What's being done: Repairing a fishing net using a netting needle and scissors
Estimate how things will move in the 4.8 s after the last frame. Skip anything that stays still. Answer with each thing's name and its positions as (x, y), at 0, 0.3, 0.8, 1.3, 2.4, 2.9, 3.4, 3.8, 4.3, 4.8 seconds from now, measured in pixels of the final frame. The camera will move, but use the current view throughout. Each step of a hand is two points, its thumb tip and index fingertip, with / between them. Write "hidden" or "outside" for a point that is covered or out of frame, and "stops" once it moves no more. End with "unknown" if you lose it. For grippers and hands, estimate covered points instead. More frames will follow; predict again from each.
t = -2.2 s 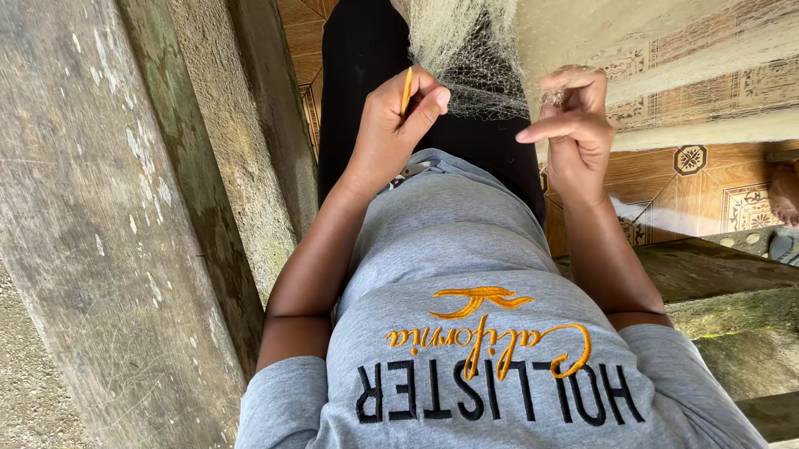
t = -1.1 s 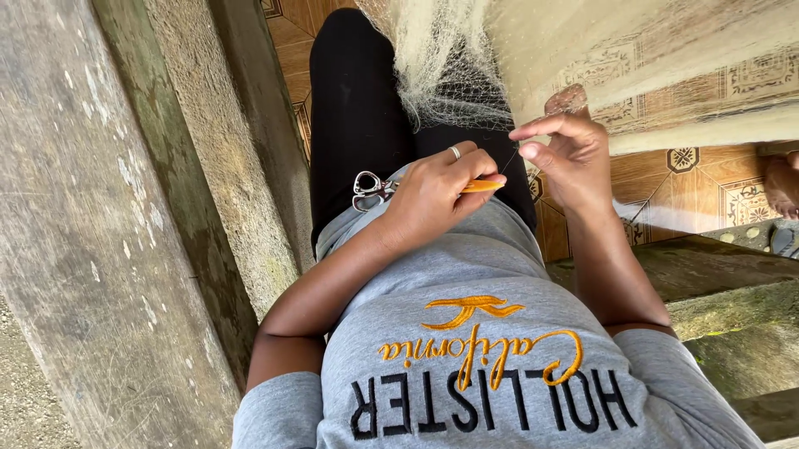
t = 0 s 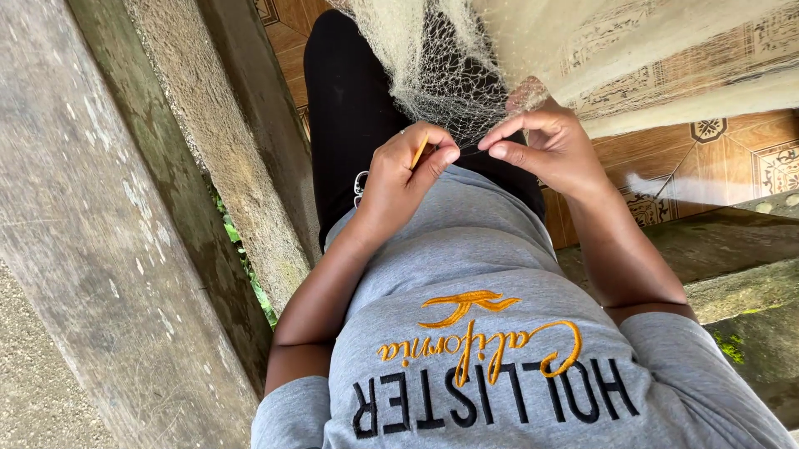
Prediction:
orange netting needle: (418, 155) (403, 145) (415, 142) (425, 149) (302, 155) (408, 168) (413, 166) (421, 166) (453, 169) (458, 182)
pale mesh fishing net: (512, 60) (497, 61) (507, 57) (510, 55) (514, 51) (498, 47) (499, 46) (507, 42) (511, 42) (526, 38)
left hand: (457, 148)/(456, 146) (442, 139)/(442, 139) (456, 137)/(453, 138) (466, 140)/(468, 126) (323, 136)/(342, 119) (423, 161)/(427, 152) (427, 157)/(433, 150) (436, 159)/(443, 150) (472, 171)/(460, 167) (446, 189)/(468, 181)
right hand: (484, 156)/(484, 145) (472, 149)/(464, 130) (476, 148)/(475, 127) (494, 145)/(496, 129) (491, 158)/(494, 147) (493, 160)/(494, 152) (486, 166)/(487, 156) (485, 167)/(487, 157) (475, 159)/(479, 151) (471, 155)/(476, 149)

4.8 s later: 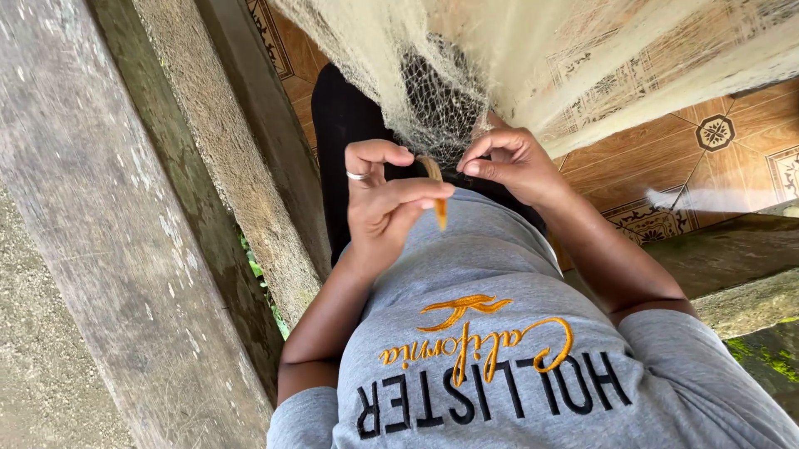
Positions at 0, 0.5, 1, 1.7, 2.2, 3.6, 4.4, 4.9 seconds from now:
orange netting needle: (436, 191) (365, 200) (398, 216) (422, 178) (432, 151) (421, 151) (401, 147) (410, 150)
pale mesh fishing net: (497, 69) (476, 92) (480, 92) (482, 92) (476, 87) (481, 83) (473, 90) (477, 88)
left hand: (426, 198)/(445, 190) (371, 220)/(391, 183) (422, 206)/(430, 202) (434, 171)/(436, 144) (441, 141)/(442, 138) (450, 146)/(451, 122) (431, 150)/(424, 159) (441, 157)/(435, 163)
right hand: (460, 174)/(464, 167) (475, 172)/(477, 160) (479, 169)/(482, 158) (479, 163)/(485, 154) (482, 154)/(480, 134) (477, 154)/(476, 147) (467, 149)/(460, 140) (468, 151)/(464, 137)

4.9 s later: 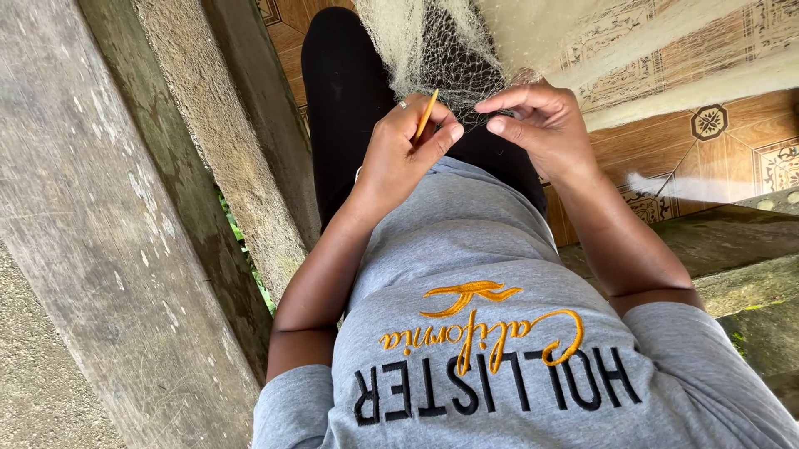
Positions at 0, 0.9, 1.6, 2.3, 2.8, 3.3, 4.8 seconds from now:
orange netting needle: (424, 117) (434, 122) (418, 126) (394, 131) (385, 129) (382, 129) (377, 126)
pale mesh fishing net: (506, 50) (504, 52) (491, 42) (476, 45) (466, 43) (455, 50) (463, 57)
left hand: (459, 127)/(451, 134) (467, 131)/(462, 132) (451, 135)/(444, 143) (428, 135)/(421, 148) (421, 135)/(417, 135) (416, 134)/(410, 147) (413, 130)/(407, 142)
right hand: (486, 122)/(482, 106) (480, 129)/(476, 115) (473, 113)/(467, 107) (450, 120)/(447, 117) (443, 121)/(447, 115) (434, 107)/(433, 118) (443, 112)/(451, 110)

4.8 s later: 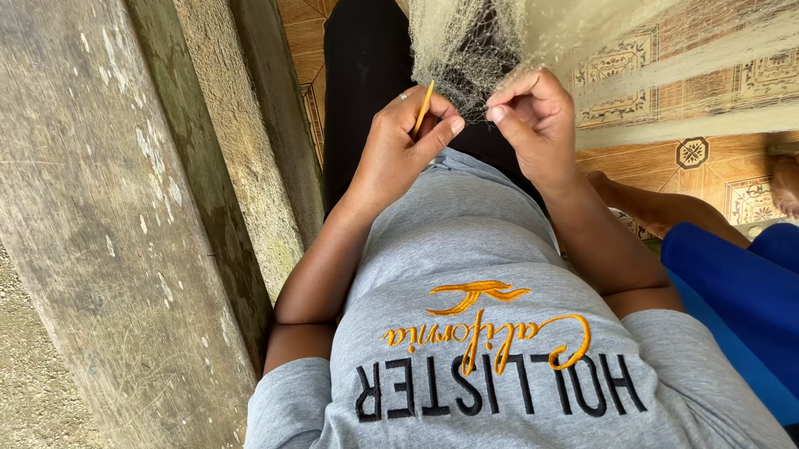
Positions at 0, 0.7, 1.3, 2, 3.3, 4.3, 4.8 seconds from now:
orange netting needle: (423, 110) (433, 119) (436, 119) (433, 118) (349, 113) (368, 159) (281, 178)
pale mesh fishing net: (524, 50) (534, 55) (534, 55) (532, 56) (535, 38) (539, 33) (533, 28)
left hand: (462, 119)/(452, 131) (469, 131)/(458, 140) (472, 131)/(460, 140) (472, 128)/(460, 138) (376, 114)/(397, 109) (374, 180)/(376, 199) (274, 192)/(265, 179)
right hand: (490, 105)/(498, 104) (511, 126)/(516, 128) (503, 121)/(492, 112) (491, 132)/(488, 126) (500, 77)/(509, 74) stops

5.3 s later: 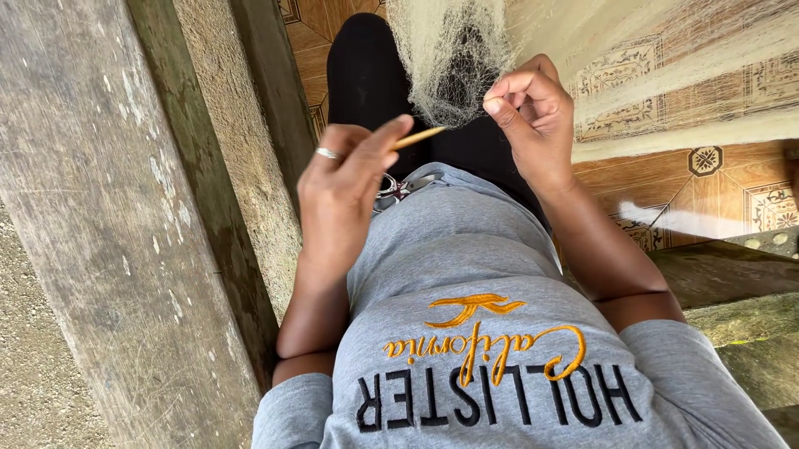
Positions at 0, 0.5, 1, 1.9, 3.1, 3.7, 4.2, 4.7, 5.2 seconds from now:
orange netting needle: (399, 143) (426, 131) (427, 128) (464, 122) (558, 250) (462, 187) (443, 152) (444, 155) (467, 164)
pale mesh fishing net: (514, 50) (516, 51) (520, 52) (539, 42) (520, 43) (513, 46) (511, 50) (514, 49) (548, 25)
left hand: (393, 151)/(400, 118) (415, 138)/(427, 115) (421, 135)/(431, 109) (469, 128)/(511, 108) (583, 276)/(600, 289) (459, 192)/(467, 177) (442, 156)/(444, 142) (445, 157)/(447, 145) (461, 167)/(462, 133)
right hand: (486, 97)/(493, 96) (477, 109)/(482, 107) (473, 115)/(479, 114) (474, 127)/(488, 122) (460, 132)/(468, 128) (486, 122)/(494, 121) (488, 129)/(496, 126) (485, 132)/(494, 127) (475, 124)/(479, 119)

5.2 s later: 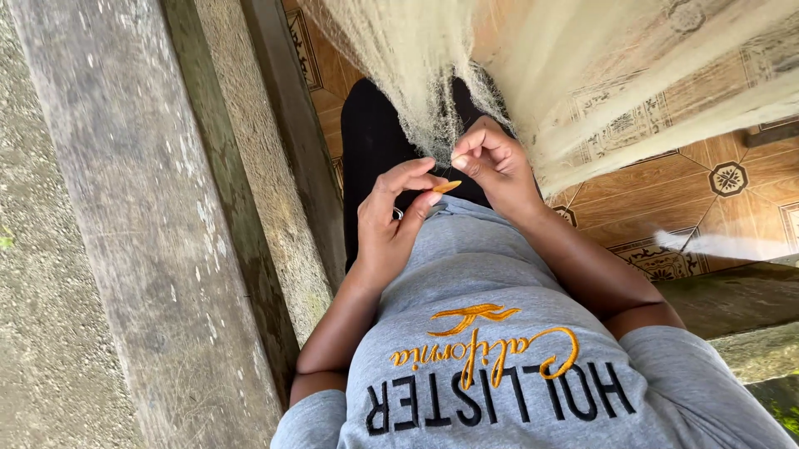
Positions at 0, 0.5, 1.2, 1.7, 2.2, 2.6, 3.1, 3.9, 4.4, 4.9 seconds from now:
orange netting needle: (439, 188) (409, 229) (422, 204) (390, 187) (400, 186) (405, 180) (416, 172) (416, 174) (402, 171) (400, 175)
pale mesh fishing net: (502, 75) (500, 77) (483, 89) (483, 89) (477, 92) (473, 94) (475, 94) (476, 94) (479, 92) (484, 92)
left hand: (435, 192)/(431, 163) (402, 240)/(409, 245) (439, 200)/(437, 202) (415, 179)/(430, 173) (427, 174)/(422, 161) (428, 171)/(420, 173) (437, 170)/(427, 179) (441, 173)/(430, 184) (432, 173)/(432, 172) (389, 179)/(413, 150)
right hand: (453, 158)/(456, 154) (459, 153)/(461, 148) (460, 153)/(466, 151) (459, 156)/(465, 154) (455, 159)/(460, 154) (447, 163)/(452, 157) (440, 166)/(443, 160) (438, 171)/(444, 162) (450, 161)/(456, 158) (466, 158)/(471, 153)

